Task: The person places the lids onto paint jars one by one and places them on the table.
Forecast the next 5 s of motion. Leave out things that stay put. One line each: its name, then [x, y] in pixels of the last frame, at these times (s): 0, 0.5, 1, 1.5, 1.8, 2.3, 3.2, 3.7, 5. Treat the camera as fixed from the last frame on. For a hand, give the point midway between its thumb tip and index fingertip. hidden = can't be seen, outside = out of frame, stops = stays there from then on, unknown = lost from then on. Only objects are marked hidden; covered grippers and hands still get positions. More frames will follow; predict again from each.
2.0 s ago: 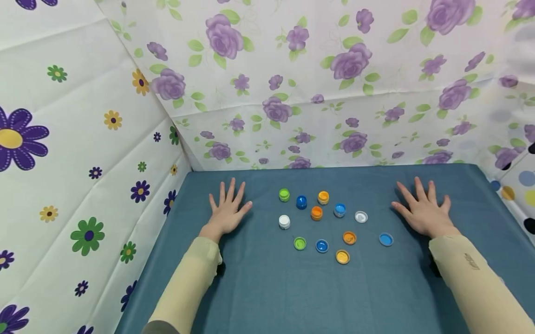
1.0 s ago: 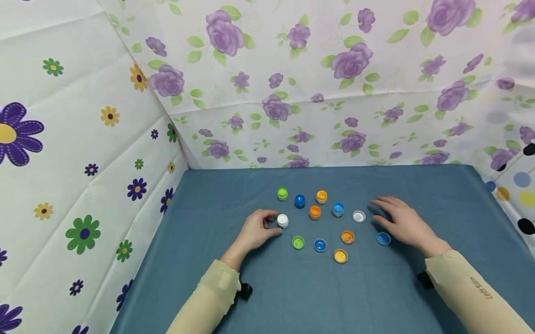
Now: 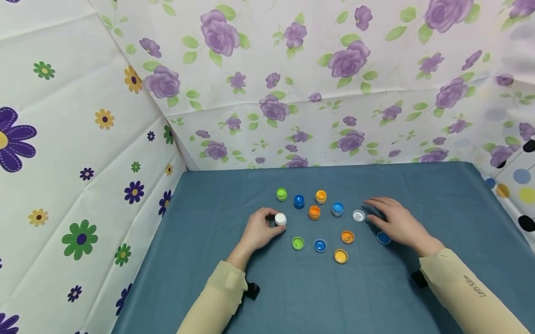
white paint jar: [280, 220] [292, 217] [300, 223] [301, 223] [305, 224] [305, 223] [305, 225] stops
white jar lid: [359, 215] [359, 215] [359, 216] [365, 209] [352, 207] [324, 211] [313, 221] [312, 225] [308, 226]
left hand: [279, 219] [291, 217] [297, 223] [298, 223] stops
right hand: [360, 209] [354, 210] [349, 215] [355, 207] [342, 203] [316, 208] [309, 219] stops

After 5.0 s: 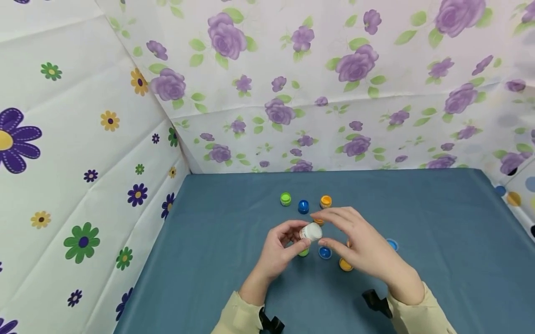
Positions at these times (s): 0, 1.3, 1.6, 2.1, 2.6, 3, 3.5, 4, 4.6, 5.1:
white paint jar: [308, 234] [310, 238] [309, 238] [311, 238] [302, 233] [308, 238] [308, 241] [309, 242] [289, 232] [235, 224]
white jar lid: [313, 232] [317, 236] [317, 237] [318, 235] [309, 230] [315, 236] [316, 240] [315, 240] [291, 230] [237, 221]
left hand: [306, 231] [309, 235] [308, 235] [310, 235] [302, 229] [307, 236] [308, 240] [310, 240] [291, 230] [238, 221]
right hand: [311, 228] [317, 229] [314, 237] [314, 236] [304, 230] [311, 238] [311, 242] [313, 240] [319, 235] [334, 234]

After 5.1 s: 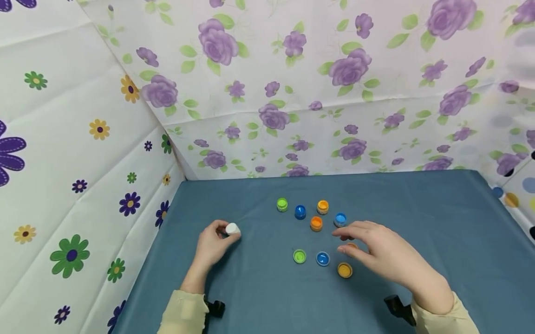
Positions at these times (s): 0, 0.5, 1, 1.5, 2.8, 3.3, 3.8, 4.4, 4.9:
white paint jar: [231, 231] [218, 230] stops
white jar lid: [233, 228] [219, 227] stops
left hand: [234, 228] [220, 228] [220, 233] [219, 229] [269, 202] [279, 203] stops

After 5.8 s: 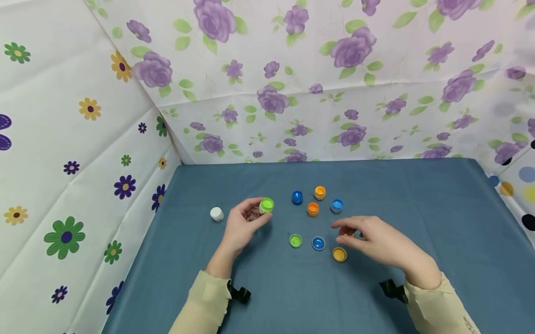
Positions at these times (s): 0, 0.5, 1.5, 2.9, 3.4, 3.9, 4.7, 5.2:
green paint jar: [266, 206] [268, 211] [271, 214] [273, 213] [275, 215] [277, 215] stops
green jar lid: [295, 240] [295, 240] [295, 240] [294, 243] [298, 240] [304, 212] [292, 214] [288, 216]
left hand: [267, 206] [267, 210] [268, 214] [270, 213] [271, 214] [273, 215] [277, 218] [277, 218]
right hand: [327, 232] [314, 240] [298, 241] [287, 244] [290, 241] [294, 210] [286, 211] [284, 214]

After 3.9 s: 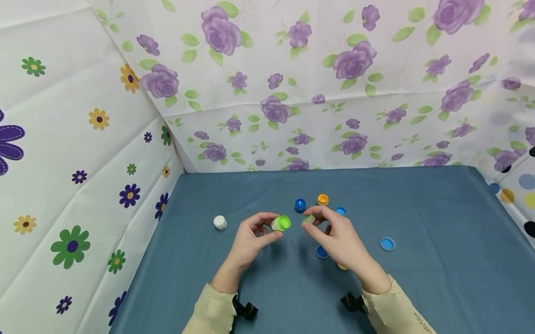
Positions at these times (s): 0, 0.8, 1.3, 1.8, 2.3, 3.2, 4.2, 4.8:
green paint jar: [282, 224] [284, 227] [283, 227] [284, 229] stops
green jar lid: [308, 220] [297, 222] [293, 225] [292, 227] [292, 229] [292, 238] [292, 230] [292, 230]
left hand: [278, 223] [282, 226] [281, 226] [283, 229] [283, 230] [288, 235] [285, 230] [284, 232]
right hand: [299, 218] [290, 219] [288, 222] [288, 225] [286, 227] [294, 236] [289, 230] [288, 231]

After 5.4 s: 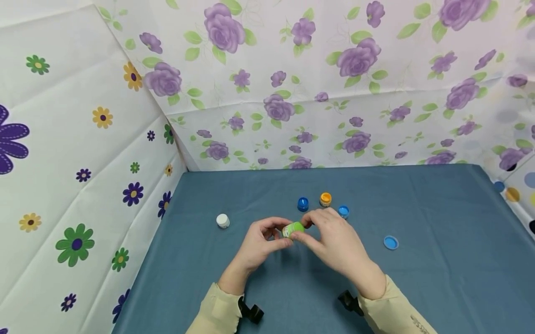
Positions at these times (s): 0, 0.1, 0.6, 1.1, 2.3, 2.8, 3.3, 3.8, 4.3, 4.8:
right hand: [293, 231] [294, 232] [297, 218] [295, 228] [298, 234] [293, 226] [292, 229] [300, 229] [292, 228] [292, 233]

